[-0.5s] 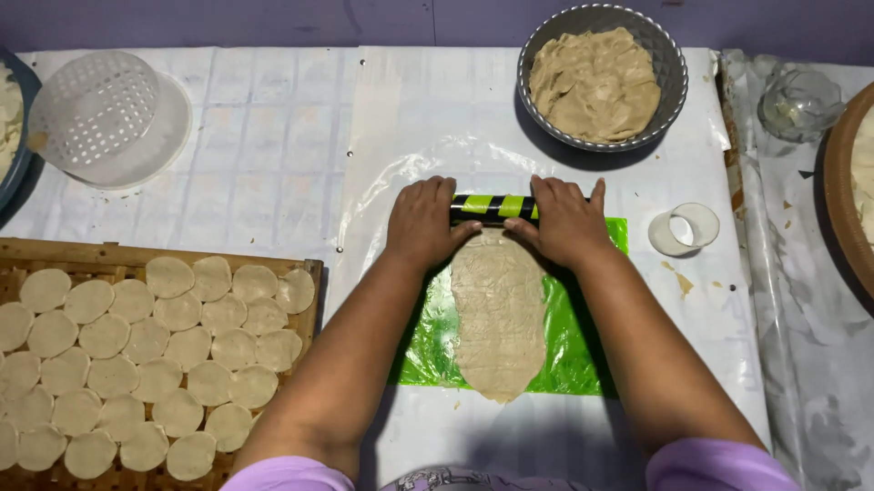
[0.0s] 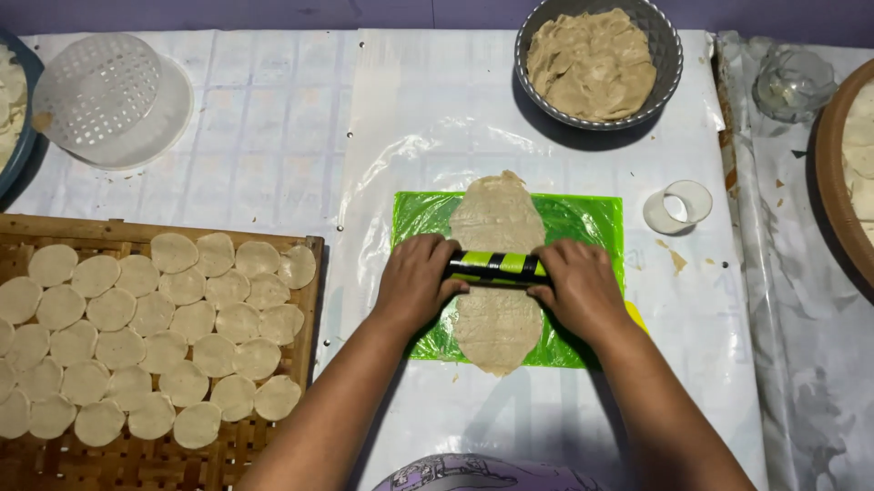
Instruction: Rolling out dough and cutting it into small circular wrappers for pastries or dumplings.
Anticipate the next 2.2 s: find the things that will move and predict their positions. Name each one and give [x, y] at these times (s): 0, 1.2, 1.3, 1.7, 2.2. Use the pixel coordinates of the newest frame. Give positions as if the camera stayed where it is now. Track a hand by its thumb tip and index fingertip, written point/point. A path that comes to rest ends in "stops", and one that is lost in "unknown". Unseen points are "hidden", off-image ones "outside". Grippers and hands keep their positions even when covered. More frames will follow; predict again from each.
black and green striped rolling pin: [494, 267] [497, 346] [499, 358] [500, 366] [431, 240]
yellow plastic spatula: [638, 321] [638, 321] [638, 321] [626, 326] [565, 344]
left hand: [466, 290]/[458, 250] [459, 371]/[459, 325] [451, 390]/[457, 348] [448, 389]/[444, 351] [416, 288]/[385, 269]
right hand: [533, 296]/[533, 254] [539, 370]/[557, 323] [541, 393]/[555, 346] [626, 372]/[644, 335] [567, 382]/[559, 374]

